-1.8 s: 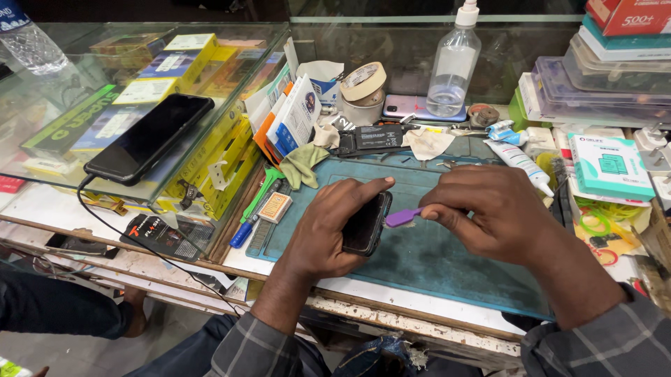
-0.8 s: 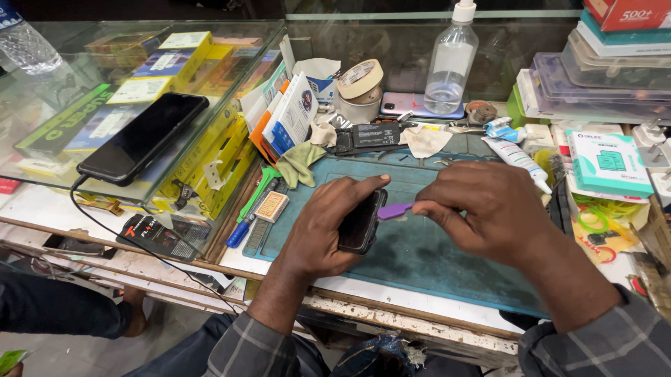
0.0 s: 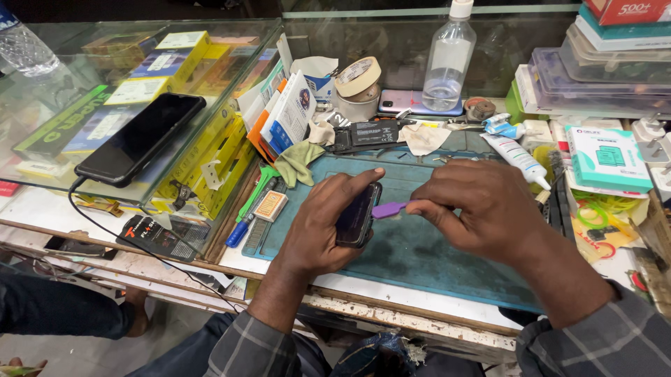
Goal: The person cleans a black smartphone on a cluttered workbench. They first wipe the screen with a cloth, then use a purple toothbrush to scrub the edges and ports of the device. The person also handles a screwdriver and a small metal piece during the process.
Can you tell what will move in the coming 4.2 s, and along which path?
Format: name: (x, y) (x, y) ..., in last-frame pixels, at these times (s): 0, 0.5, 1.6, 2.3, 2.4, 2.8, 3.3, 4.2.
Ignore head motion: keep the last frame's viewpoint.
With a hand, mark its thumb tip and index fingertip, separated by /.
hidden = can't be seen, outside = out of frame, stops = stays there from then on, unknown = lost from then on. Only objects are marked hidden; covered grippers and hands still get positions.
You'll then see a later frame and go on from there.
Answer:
right hand: (408, 215)/(420, 209) (408, 213)/(420, 208) (402, 215)/(416, 208) (400, 218)/(411, 209) (401, 212)/(414, 205) (392, 224)/(395, 209) (395, 225)/(393, 213) (395, 227)/(398, 218)

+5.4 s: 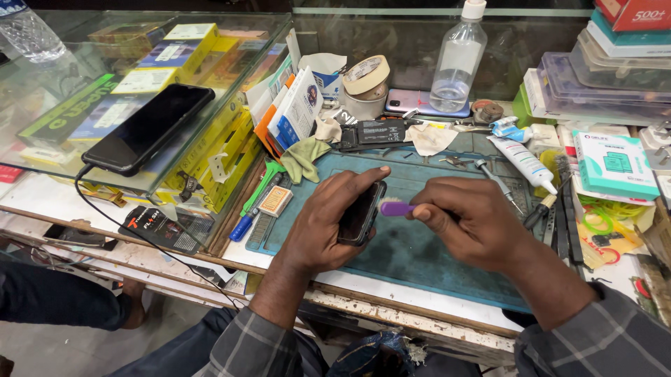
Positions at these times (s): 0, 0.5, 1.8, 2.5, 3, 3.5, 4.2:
left hand: (376, 230)/(385, 167) (375, 231)/(386, 166) (414, 269)/(408, 199) (320, 188)/(304, 153) (178, 126)/(140, 123) (192, 114)/(136, 97) (168, 139)/(127, 136)
right hand: (412, 212)/(416, 214) (407, 219)/(420, 218) (434, 170)/(447, 175) (419, 196)/(435, 194) (415, 202)/(431, 197) stops

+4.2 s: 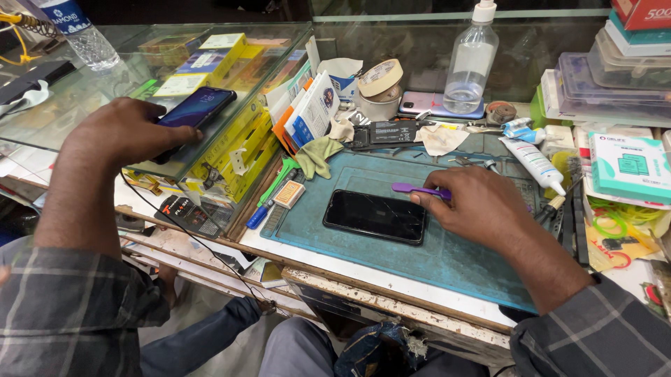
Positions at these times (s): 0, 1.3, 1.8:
left hand: (196, 137)/(163, 135) (382, 251)/(388, 193) (385, 249)/(394, 196)
right hand: (415, 201)/(432, 197) (444, 188)/(447, 178) (444, 183)/(448, 174)

